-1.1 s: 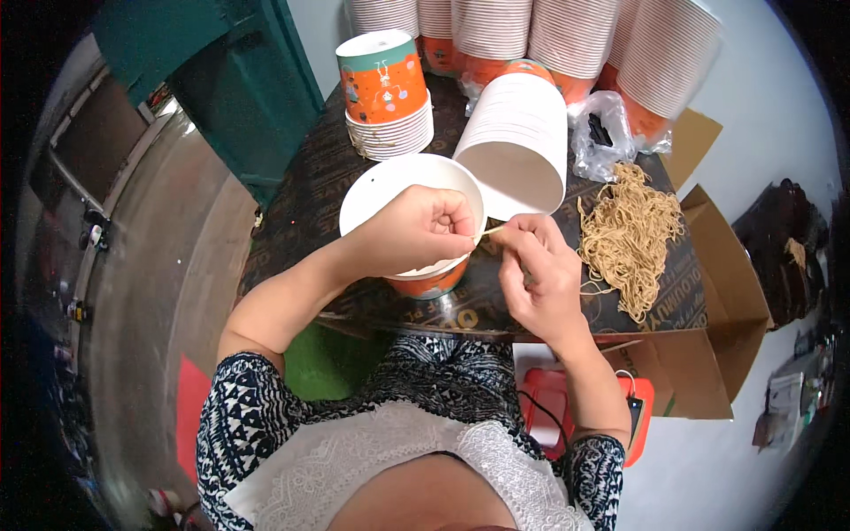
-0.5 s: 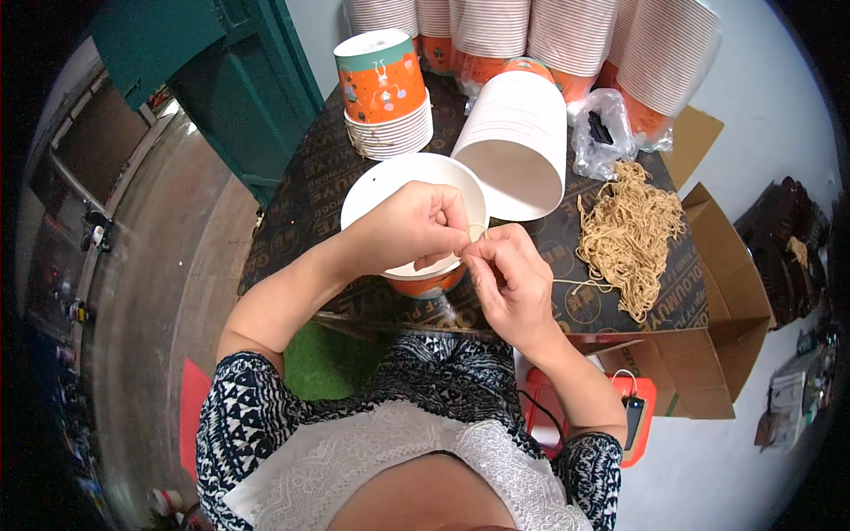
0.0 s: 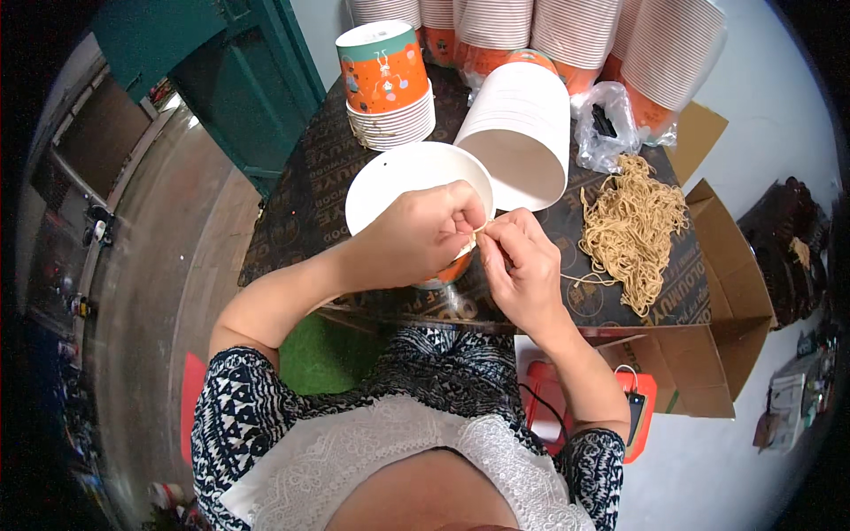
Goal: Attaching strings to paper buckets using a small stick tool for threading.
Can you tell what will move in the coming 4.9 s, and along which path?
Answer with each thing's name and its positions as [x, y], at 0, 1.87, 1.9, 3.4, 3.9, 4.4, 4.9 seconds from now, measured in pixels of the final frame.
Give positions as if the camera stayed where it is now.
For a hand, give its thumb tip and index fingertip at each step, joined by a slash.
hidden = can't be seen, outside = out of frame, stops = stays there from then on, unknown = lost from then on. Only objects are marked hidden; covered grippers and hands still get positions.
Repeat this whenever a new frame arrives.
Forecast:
tan string: [481, 231] [481, 234] [484, 239] [478, 230] [468, 235] [470, 238] [489, 254]
left hand: [471, 242]/[470, 233] [446, 200]/[442, 202] [448, 205]/[443, 207] [458, 238]/[460, 232] [459, 230]/[453, 227] [458, 241]/[456, 237] [450, 238]/[444, 240]
right hand: [483, 239]/[482, 228] [484, 289]/[487, 282] [487, 285]/[492, 277] [483, 233]/[487, 230] [473, 244]/[475, 237] [476, 241]/[475, 244] [507, 268]/[508, 262]

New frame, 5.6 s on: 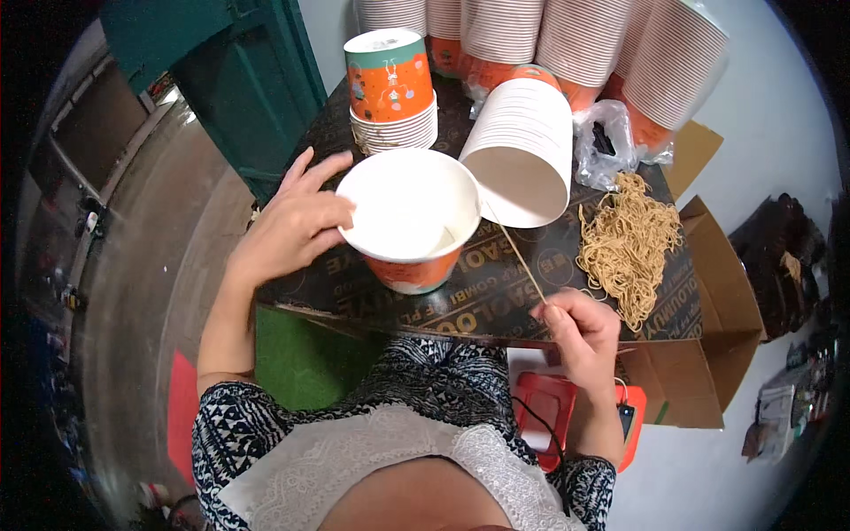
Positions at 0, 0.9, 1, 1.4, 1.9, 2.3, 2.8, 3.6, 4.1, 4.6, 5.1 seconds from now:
orange paper bucket: [409, 216] [420, 219] [420, 219] [420, 219] [420, 219] [419, 218] [422, 212] [418, 216] [413, 223] [417, 224] [423, 226]
tan string: [518, 252] [531, 245] [537, 254] [505, 270] [487, 245] [488, 237] [482, 229] [482, 242] [476, 230] [484, 221] [489, 238]
left hand: [341, 234]/[347, 223] [488, 333]/[488, 329] [483, 332]/[481, 333] [457, 331]/[442, 337] [385, 271]/[393, 297] [379, 259]/[382, 278] [436, 250]/[448, 244] [445, 262]/[438, 268] [460, 283]/[458, 280] [468, 276]/[463, 276] [467, 270]/[469, 270]
right hand: [544, 309]/[535, 313] [567, 272]/[549, 281] [553, 286]/[544, 269] [473, 333]/[472, 319] [461, 291]/[471, 303] [454, 284]/[467, 296] [451, 278]/[464, 285] [458, 293]/[462, 289] [500, 265]/[488, 260] [516, 264]/[494, 250] [506, 264]/[505, 246]

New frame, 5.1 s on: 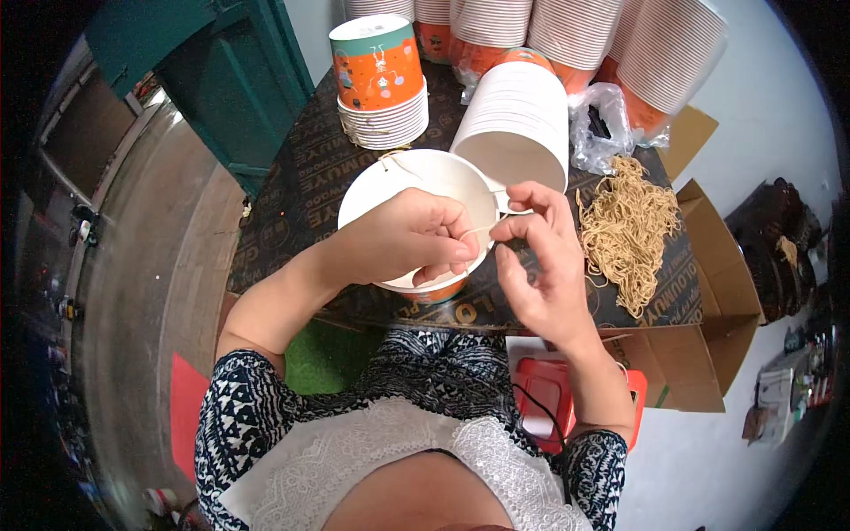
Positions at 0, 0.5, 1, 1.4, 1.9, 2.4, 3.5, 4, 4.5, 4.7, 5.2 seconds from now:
orange paper bucket: [418, 215] [423, 218] [420, 217] [418, 214] [423, 211] [416, 212] [433, 220] [433, 222] [436, 222] stops
tan string: [486, 226] [484, 233] [478, 247] [477, 246] [475, 254] [463, 260] [470, 241] [471, 243] [474, 248] [473, 243] [472, 239]
left hand: [465, 259]/[467, 258] [465, 266]/[464, 263] [466, 258]/[463, 250] [462, 258]/[460, 254] [460, 255]/[455, 252] [452, 233]/[442, 234] [446, 275]/[446, 271] [452, 286]/[449, 287] [455, 271]/[455, 270] [450, 273]/[455, 271] [450, 281]/[445, 281]
right hand: [505, 252]/[503, 233] [486, 260]/[488, 245] [481, 270]/[483, 263] [490, 254]/[485, 247] [484, 260]/[488, 255] [482, 289]/[485, 279] [483, 277]/[488, 274] [469, 276]/[477, 267] [472, 282]/[475, 276] [476, 283]/[476, 280] [481, 284]/[481, 284]

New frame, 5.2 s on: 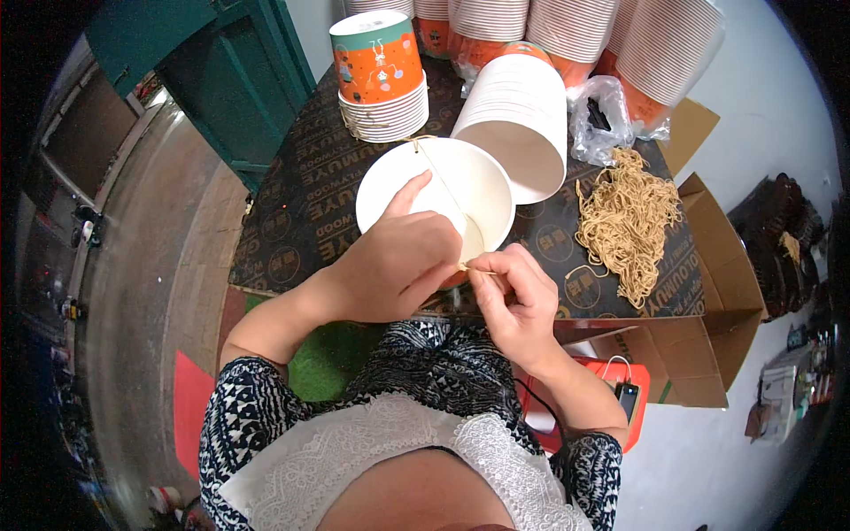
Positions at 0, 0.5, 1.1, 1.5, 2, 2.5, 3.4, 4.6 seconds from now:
orange paper bucket: [436, 207] [464, 204] [297, 140] [265, 26] [364, 28] [378, 57] stops
orange paper bucket: [510, 158] [510, 158] [510, 158] [510, 158] [510, 158] [510, 156] [495, 195] [431, 213]
tan string: [469, 226] [503, 203] [339, 111] hidden hidden hidden hidden hidden
left hand: [447, 267]/[442, 267] [390, 194]/[371, 197] [260, 123]/[252, 120] [328, 6]/[322, 2] [416, 66]/[411, 56] [449, 151]/[440, 134] [427, 181]/[418, 185] [451, 317]/[440, 319]
right hand: [479, 271]/[479, 271] [477, 285]/[479, 281] [480, 303]/[470, 279] [549, 297]/[544, 284] [542, 298]/[538, 290] [558, 206]/[570, 196] [551, 253]/[554, 237] [491, 311]/[498, 306]

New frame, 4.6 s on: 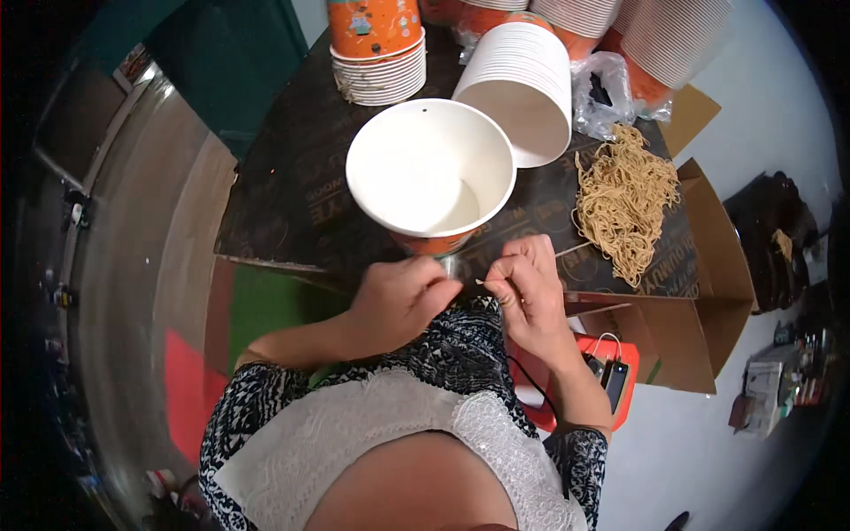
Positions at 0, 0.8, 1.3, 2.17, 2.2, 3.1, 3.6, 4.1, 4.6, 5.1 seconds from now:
tan string: [568, 251] [558, 259] [572, 256] [563, 249] [563, 248] [533, 229] [496, 223] [485, 228] [502, 217] [508, 222]
left hand: [448, 287]/[437, 289] [396, 260]/[397, 232] [428, 237]/[435, 224] [448, 221]/[465, 210] [449, 221]/[464, 212] [442, 185]/[427, 193] [450, 193]/[433, 195] [485, 194]/[475, 204] [489, 221]/[486, 216] [481, 214]/[477, 212]
right hand: [490, 281]/[497, 276] [478, 277]/[486, 282] [487, 257]/[501, 270] [471, 242]/[485, 252] [471, 241]/[485, 251] [576, 242]/[580, 228] [500, 244]/[499, 234] [492, 246]/[487, 241] [517, 229]/[516, 226] [517, 260]/[529, 225]

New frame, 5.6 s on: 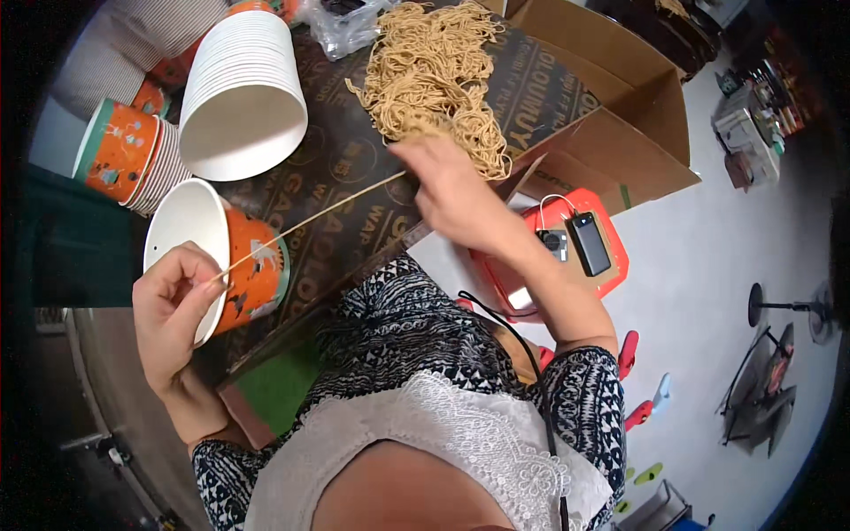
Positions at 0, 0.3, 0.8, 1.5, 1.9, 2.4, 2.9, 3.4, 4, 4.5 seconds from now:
orange paper bucket: [218, 263] [199, 260] [190, 272] [189, 269] [192, 262] [199, 259] [193, 273] [193, 268] stops
tan string: [319, 215] [324, 197] [254, 242] [243, 227] [254, 235] [259, 227] [253, 233] [250, 229] [245, 216] [242, 231]
left hand: [216, 284]/[209, 287] [212, 283]/[208, 284] [239, 261]/[236, 259] [244, 259]/[236, 254] [231, 245]/[233, 226] [231, 286]/[234, 280] [232, 258]/[227, 283] [236, 249]/[242, 240] [245, 246]/[242, 243] [250, 248]/[237, 245]
right hand: [428, 186]/[395, 144] [451, 114]/[429, 93] [295, 263]/[276, 258] [261, 242]/[231, 225] [260, 227]/[249, 217] [270, 222]/[260, 211] [271, 221]/[258, 213] [277, 220]/[245, 210] [266, 235]/[247, 222] [266, 241]/[249, 236]

